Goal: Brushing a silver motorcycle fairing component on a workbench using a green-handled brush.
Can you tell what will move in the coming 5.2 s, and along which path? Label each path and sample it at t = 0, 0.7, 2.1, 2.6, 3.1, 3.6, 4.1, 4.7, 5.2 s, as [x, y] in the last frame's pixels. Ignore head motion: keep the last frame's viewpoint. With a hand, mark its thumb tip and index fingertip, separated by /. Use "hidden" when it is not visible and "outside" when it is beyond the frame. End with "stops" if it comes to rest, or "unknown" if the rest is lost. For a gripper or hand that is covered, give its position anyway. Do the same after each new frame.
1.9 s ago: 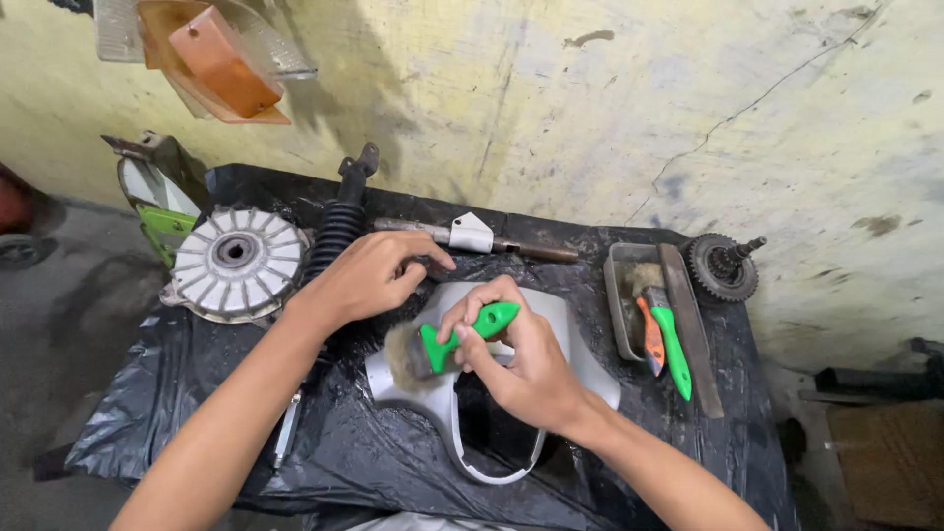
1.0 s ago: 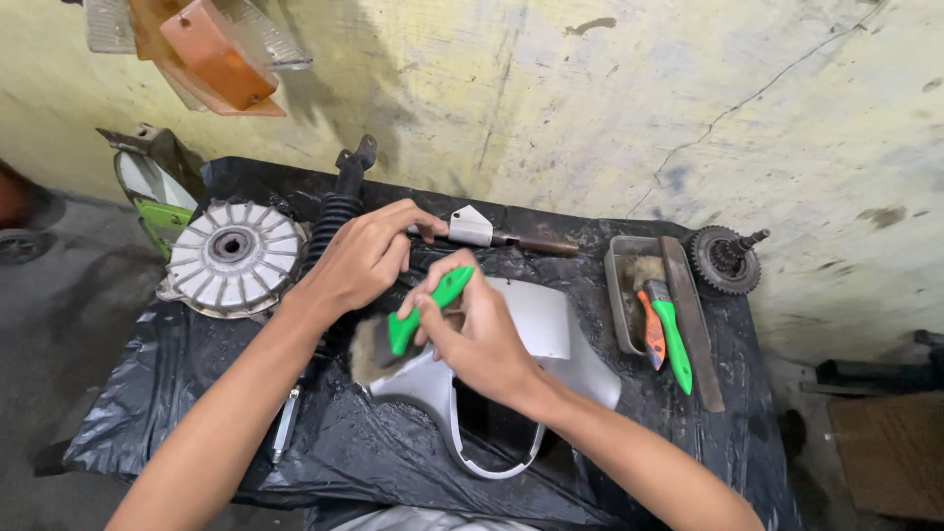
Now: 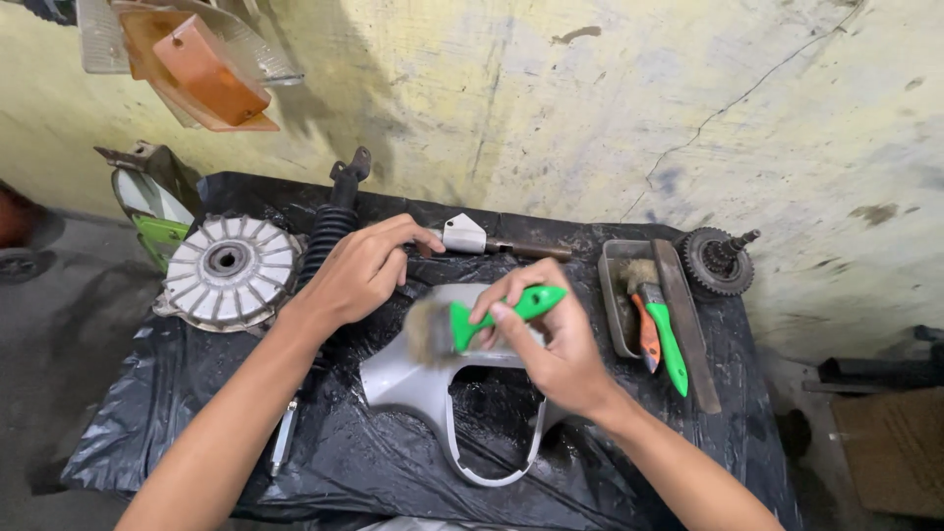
green-handled paintbrush: [478, 317] [530, 305] [533, 282] [578, 294] [598, 315] [594, 285] [597, 289] [604, 299] [606, 302]
left hand: [397, 248]/[435, 253] [399, 251]/[436, 254] [403, 255]/[437, 259] [402, 255]/[438, 262] [413, 265]/[438, 272] stops
right hand: [496, 309]/[506, 304] [558, 266]/[570, 262] [571, 268]/[576, 266] [613, 262]/[620, 256] [624, 267]/[630, 261] [631, 254]/[638, 250] [633, 255]/[640, 250] stops

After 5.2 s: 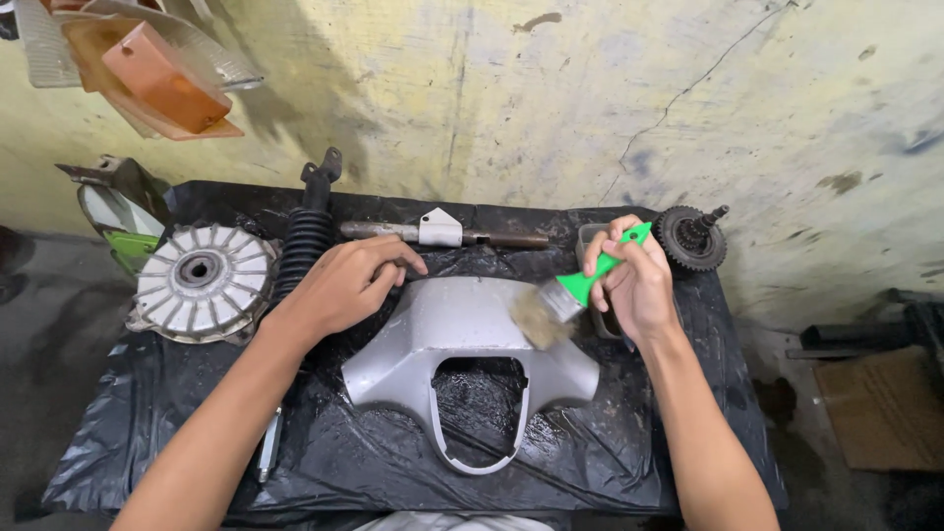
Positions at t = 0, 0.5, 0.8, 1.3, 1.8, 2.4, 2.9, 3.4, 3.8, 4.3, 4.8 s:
green-handled paintbrush: [581, 285] [574, 278] [574, 279] [574, 273] [575, 284] [566, 267] [558, 273] [578, 308] [605, 343] [624, 393] [618, 418]
left hand: [392, 262]/[416, 272] [393, 263]/[416, 273] [393, 264]/[416, 273] [394, 265]/[416, 275] [392, 264]/[414, 274] [392, 264]/[416, 273] [399, 268]/[417, 274] [402, 273]/[417, 279] [402, 277]/[415, 284] stops
right hand: [609, 239]/[615, 235] [607, 239]/[613, 233] [606, 238]/[612, 232] [609, 237]/[614, 230] [602, 240]/[607, 232] [604, 238]/[607, 226] [591, 244]/[594, 229] [602, 260]/[604, 252] [652, 318]/[648, 297] [676, 393]/[682, 386] [665, 411]/[672, 405]

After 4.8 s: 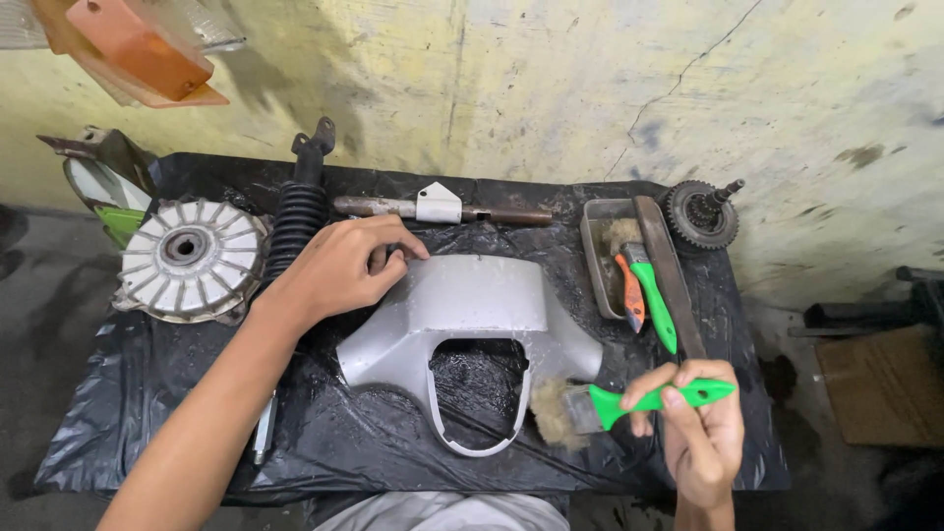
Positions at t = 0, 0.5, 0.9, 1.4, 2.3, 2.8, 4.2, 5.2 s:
green-handled paintbrush: [624, 403] [660, 360] [666, 367] [670, 349] [653, 353] [603, 339] [582, 322] [529, 308]
right hand: [673, 396]/[681, 389] [709, 347]/[735, 358] [714, 356]/[737, 370] [715, 346]/[737, 358] [683, 372]/[647, 328] [623, 375]/[611, 335] [598, 356]/[584, 301] [551, 349]/[532, 288]

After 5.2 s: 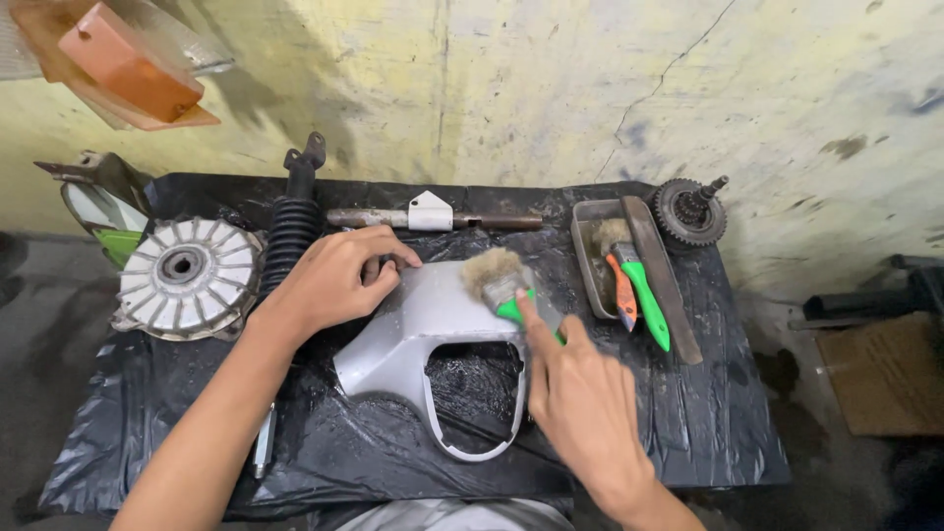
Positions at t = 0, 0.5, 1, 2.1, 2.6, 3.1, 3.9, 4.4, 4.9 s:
green-handled paintbrush: [521, 310] [493, 334] [496, 318] [483, 291] [428, 317] [416, 296] [403, 367] [442, 341] [400, 397]
left hand: [386, 271]/[418, 269] [385, 271]/[415, 266] [384, 271]/[414, 268] [363, 237]/[395, 237] [351, 226]/[384, 227] stops
right hand: [544, 349]/[523, 290] [524, 370]/[494, 316] [519, 357]/[497, 302] [520, 315]/[485, 267] [482, 361]/[426, 302] [449, 335]/[414, 294] [460, 388]/[392, 361] [506, 389]/[439, 337] [451, 430]/[388, 400]

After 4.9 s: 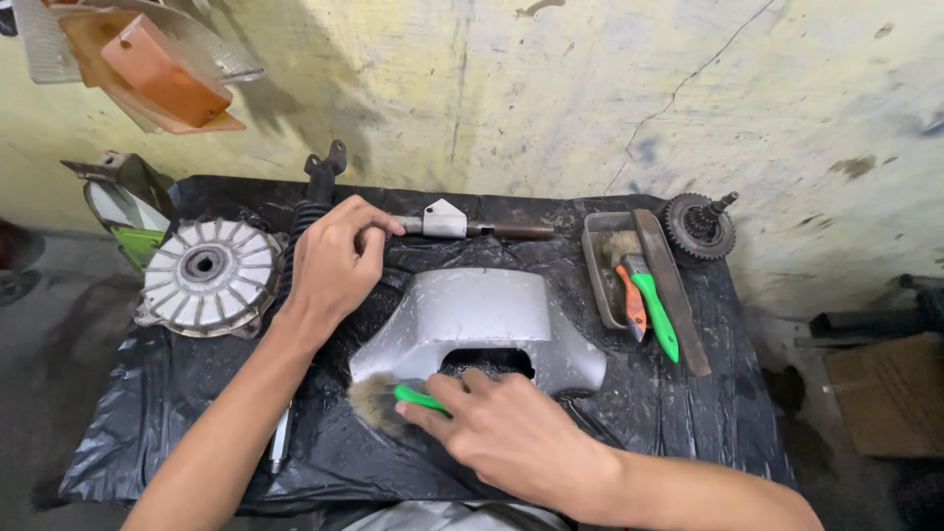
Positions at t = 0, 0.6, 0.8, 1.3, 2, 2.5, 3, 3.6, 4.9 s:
green-handled paintbrush: [413, 400] [500, 336] [536, 320] [534, 353] [561, 352] [531, 370] [581, 412] [598, 446] [572, 432]
left hand: [367, 231]/[396, 233] [366, 230]/[394, 234] [366, 230]/[395, 233] [368, 233]/[399, 236] [374, 238]/[403, 243] [376, 237]/[405, 244] stops
right hand: [462, 435]/[402, 403] [538, 380]/[502, 322] [565, 355]/[543, 307] [571, 398]/[543, 351] [574, 393]/[564, 340] [547, 417]/[536, 364] [611, 456]/[591, 397] [629, 480]/[599, 426] [608, 466]/[577, 429]

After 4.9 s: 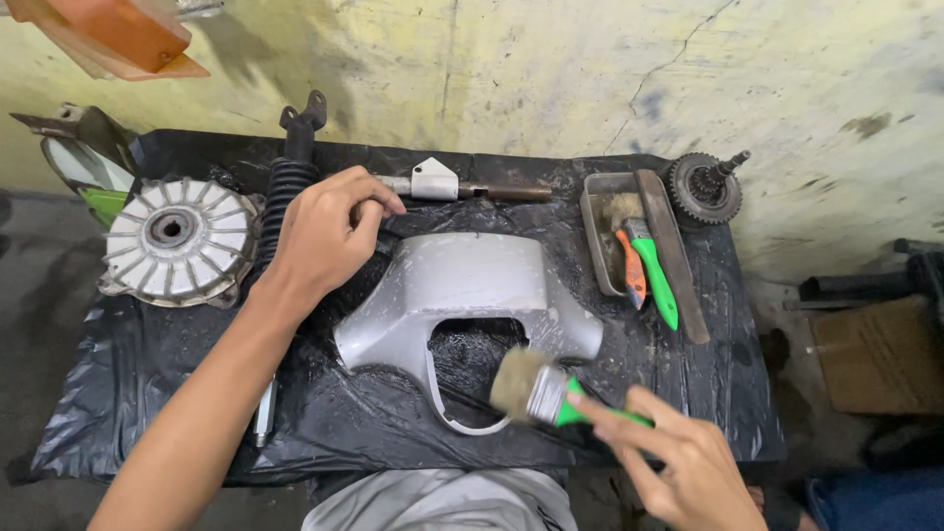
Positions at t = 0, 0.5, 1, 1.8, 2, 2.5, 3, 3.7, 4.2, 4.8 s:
green-handled paintbrush: [569, 404] [551, 423] [549, 439] [485, 422] [483, 413] [487, 387] [495, 395] [463, 369] [473, 281] [512, 219]
right hand: [606, 438]/[575, 401] [593, 452]/[555, 420] [589, 465]/[554, 435] [520, 444]/[484, 410] [514, 442]/[484, 404] [528, 416]/[491, 377] [538, 397]/[484, 387] [499, 375]/[450, 357] [502, 297]/[475, 280] [548, 217]/[523, 207]

